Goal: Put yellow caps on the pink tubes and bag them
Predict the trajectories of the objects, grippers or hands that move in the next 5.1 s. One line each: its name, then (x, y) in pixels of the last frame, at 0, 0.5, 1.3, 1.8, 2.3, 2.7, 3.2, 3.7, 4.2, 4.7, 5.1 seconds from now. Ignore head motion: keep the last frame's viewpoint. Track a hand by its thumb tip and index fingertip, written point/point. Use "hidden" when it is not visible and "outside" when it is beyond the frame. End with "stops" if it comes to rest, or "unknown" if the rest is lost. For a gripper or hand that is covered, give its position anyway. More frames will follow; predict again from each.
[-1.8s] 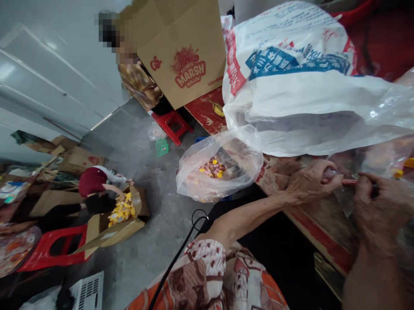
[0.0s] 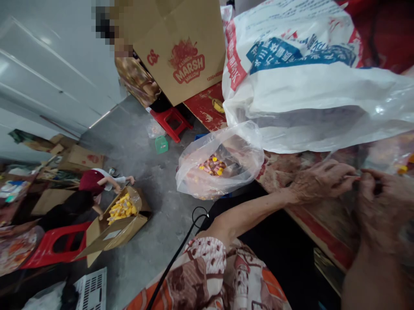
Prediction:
left hand: (348, 177)/(348, 175) (353, 179)/(354, 176) (348, 180)/(348, 174) (352, 177)/(351, 174) (348, 176)/(352, 173) (348, 176)/(349, 170) (348, 175)/(348, 170) (324, 174)/(334, 172) (324, 170)/(336, 165) (335, 173)/(333, 170) (335, 176)/(334, 170)
right hand: (361, 178)/(355, 175) (360, 178)/(355, 173) (361, 179)/(355, 173) (362, 178)/(354, 174) (361, 178)/(354, 174) (360, 178)/(355, 174) (361, 178)/(355, 175) (360, 178)/(356, 173) (356, 177)/(352, 172) (346, 176)/(344, 171) (350, 177)/(348, 171)

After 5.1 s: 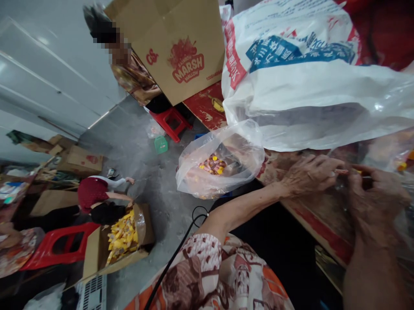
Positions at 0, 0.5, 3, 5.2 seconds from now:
pink tube with yellow cap: (346, 171) (350, 171) (348, 184) hidden
left hand: (336, 172)/(335, 167) (340, 169)/(338, 165) (320, 179)/(334, 172) unknown
right hand: (351, 173)/(348, 168) (352, 175)/(349, 170) (343, 187)/(349, 179) (349, 194)/(360, 179)

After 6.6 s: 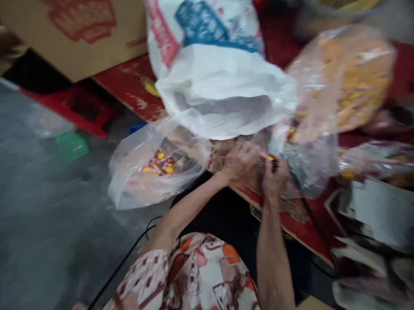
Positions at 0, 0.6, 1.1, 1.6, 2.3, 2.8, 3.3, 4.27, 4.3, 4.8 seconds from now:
bunch of pink tubes with yellow caps: hidden (257, 155) (254, 160) (253, 163) (222, 159) (218, 153) (227, 131) (238, 144) (240, 144) hidden
left hand: (257, 157)/(255, 157) (261, 156)/(262, 155) (262, 154)/(257, 151) (261, 157)/(258, 152) (226, 150)/(222, 148) (220, 147)/(224, 145) (229, 131)/(233, 127) (244, 134)/(240, 135) (246, 136)/(243, 138) (262, 155)/(262, 158)
right hand: (269, 159)/(267, 156) (271, 157)/(265, 153) (270, 158)/(265, 153) (270, 158)/(265, 153) (272, 158)/(264, 155) (272, 159)/(265, 156) (273, 159)/(264, 155) (278, 156)/(267, 152) (277, 156)/(267, 151) (274, 161)/(265, 153)

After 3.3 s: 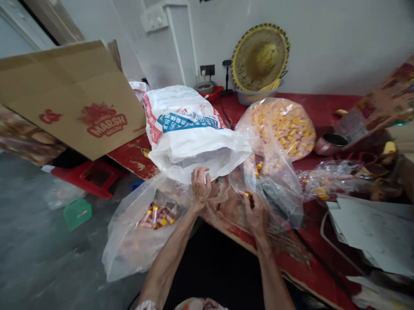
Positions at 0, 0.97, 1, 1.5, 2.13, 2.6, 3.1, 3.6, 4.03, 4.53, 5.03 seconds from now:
bunch of pink tubes with yellow caps: (206, 177) (217, 185) (218, 185) hidden hidden (229, 190) hidden hidden hidden hidden hidden
pink tube with yellow cap: hidden hidden hidden hidden hidden (259, 165) (264, 177) (241, 188) (241, 188) (237, 190) (236, 190)
left hand: (208, 176)/(210, 172) (218, 177)/(218, 178) (220, 179)/(220, 180) (239, 192)/(240, 194) (233, 193)/(240, 190) (229, 186)/(227, 177) (236, 192)/(242, 186) (226, 187)/(232, 183) (226, 190)/(232, 189) stops
right hand: (246, 194)/(242, 192) (249, 191)/(243, 188) (248, 191)/(243, 188) (249, 196)/(241, 189) (255, 198)/(251, 191) (255, 168)/(250, 167) (258, 174)/(260, 170) (244, 189)/(238, 182) (243, 188)/(237, 187) (239, 190)/(234, 185) (238, 189)/(235, 190)

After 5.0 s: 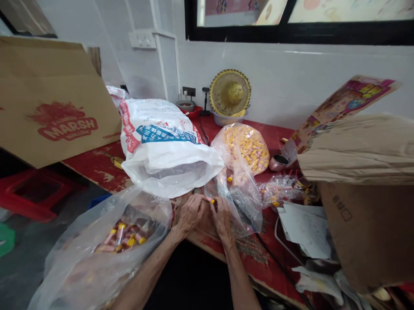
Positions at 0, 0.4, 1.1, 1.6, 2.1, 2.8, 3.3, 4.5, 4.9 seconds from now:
bunch of pink tubes with yellow caps: hidden hidden (190, 201) (192, 201) (194, 195) (201, 206) (204, 210) (207, 202) (209, 207)
pink tube with yellow cap: (210, 201) (210, 200) (210, 201) (214, 199) (219, 197) (208, 202) (209, 202) hidden hidden
left hand: (200, 202)/(205, 201) (188, 191)/(193, 188) (191, 188)/(189, 185) (193, 188)/(189, 192) (194, 186)/(192, 188) (205, 193)/(202, 192) (209, 197)/(208, 199) (209, 194)/(207, 194) (210, 196)/(210, 195)
right hand: (212, 200)/(210, 201) (212, 200)/(212, 195) (211, 200)/(209, 201) (214, 198)/(212, 200) (219, 197)/(216, 197) (209, 201)/(206, 202) (215, 202)/(210, 198) (224, 203)/(217, 199) (223, 204)/(216, 199)

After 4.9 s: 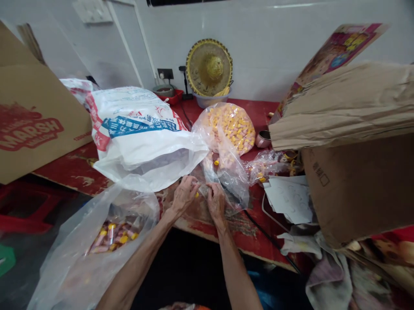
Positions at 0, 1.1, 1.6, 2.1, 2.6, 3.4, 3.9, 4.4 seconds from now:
pink tube with yellow cap: hidden (215, 162) (207, 184) stops
right hand: (211, 188)/(204, 185) (213, 161)/(212, 162) (207, 186)/(203, 181) (208, 184)/(204, 182) stops

